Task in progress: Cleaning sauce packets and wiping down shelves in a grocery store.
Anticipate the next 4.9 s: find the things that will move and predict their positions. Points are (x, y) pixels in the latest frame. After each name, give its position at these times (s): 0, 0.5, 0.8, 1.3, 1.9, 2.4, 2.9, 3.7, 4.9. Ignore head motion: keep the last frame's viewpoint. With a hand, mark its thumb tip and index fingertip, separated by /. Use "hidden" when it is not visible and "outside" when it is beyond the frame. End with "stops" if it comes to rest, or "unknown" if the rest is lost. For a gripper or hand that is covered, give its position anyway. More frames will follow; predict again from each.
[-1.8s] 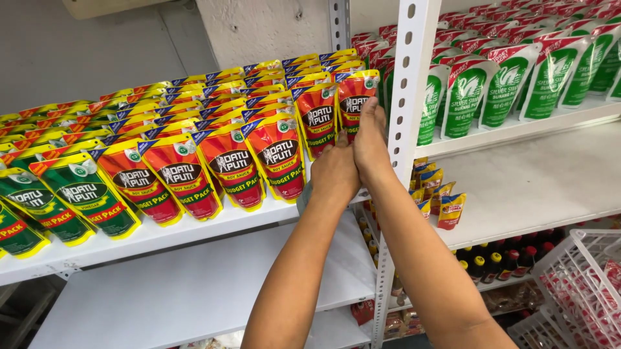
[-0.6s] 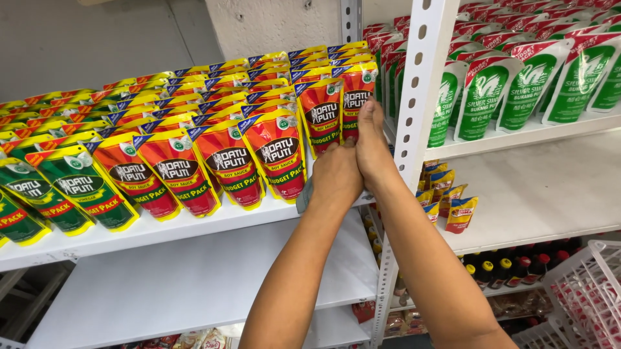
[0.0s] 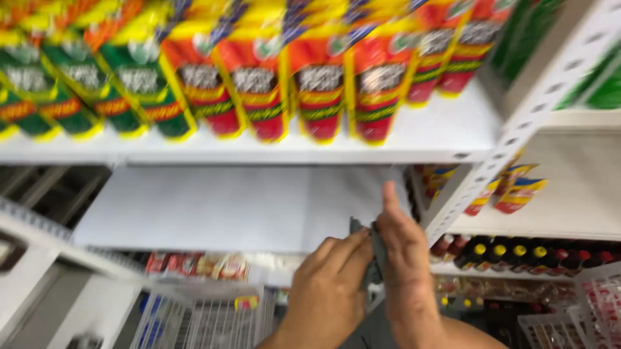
grey cleaning cloth: (370, 254) (204, 302) (222, 322) (253, 305) (220, 323) (121, 342) (157, 295) (162, 289) (154, 267)
red soy sauce pouch: (246, 302) (246, 302) (246, 302) (259, 298) (215, 303) (188, 301) outside (187, 269) (182, 331)
left hand: (356, 285)/(369, 243) (202, 310)/(201, 302) (223, 325)/(220, 323) (255, 307)/(251, 305) (217, 332)/(214, 322) outside/(129, 327) (151, 300)/(160, 278) (166, 316)/(163, 283) (160, 278)/(151, 242)
right hand: (424, 276)/(398, 204) (220, 286)/(217, 278) (235, 310)/(235, 298) (240, 320)/(243, 305) (239, 301)/(235, 305) (205, 280)/(190, 278) (205, 302)/(181, 301) (200, 262)/(190, 255) (184, 291)/(169, 296)

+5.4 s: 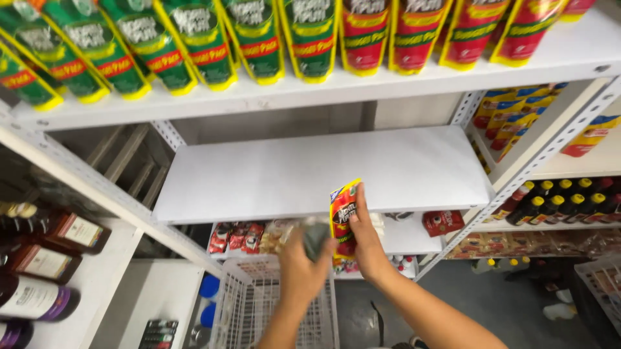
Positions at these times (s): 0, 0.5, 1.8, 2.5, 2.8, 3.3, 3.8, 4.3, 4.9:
grey cleaning cloth: (314, 238) (444, 186) (532, 71) (493, 165) (416, 167) (363, 162) (438, 153) (471, 168) (365, 174)
red soy sauce pouch: (344, 219) (503, 160) outside outside stops
left hand: (333, 238)/(320, 231) (469, 183)/(448, 173) (546, 62)/(556, 37) (497, 172)/(489, 156) (435, 169)/(412, 163) (389, 163)/(370, 154) (442, 166)/(447, 158) (493, 183)/(490, 175) (385, 175)/(374, 166)
right hand: (354, 211)/(359, 183) (477, 195)/(534, 144) outside (608, 144)/(588, 121) (558, 168)/(529, 164) (531, 209)/(521, 200) (526, 214)/(516, 208) (533, 216)/(523, 211) (547, 215)/(535, 211)

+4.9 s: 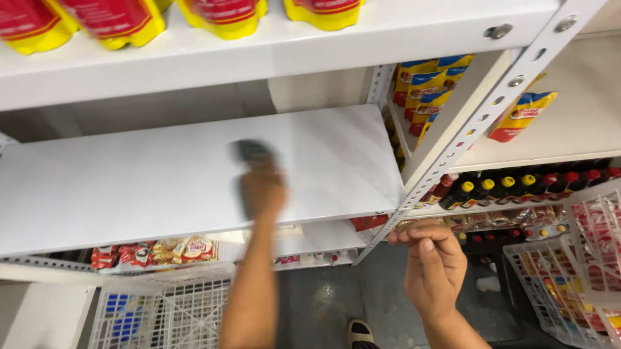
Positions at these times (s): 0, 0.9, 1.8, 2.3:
grey cleaning cloth: (252, 170) (361, 188) (27, 151) (155, 188)
left hand: (277, 171)/(267, 159) (367, 209)/(371, 192) (35, 150)/(29, 139) (157, 211)/(164, 200)
right hand: (427, 241)/(414, 235) (383, 233)/(370, 229) (186, 252)/(178, 252) (103, 282)/(95, 281)

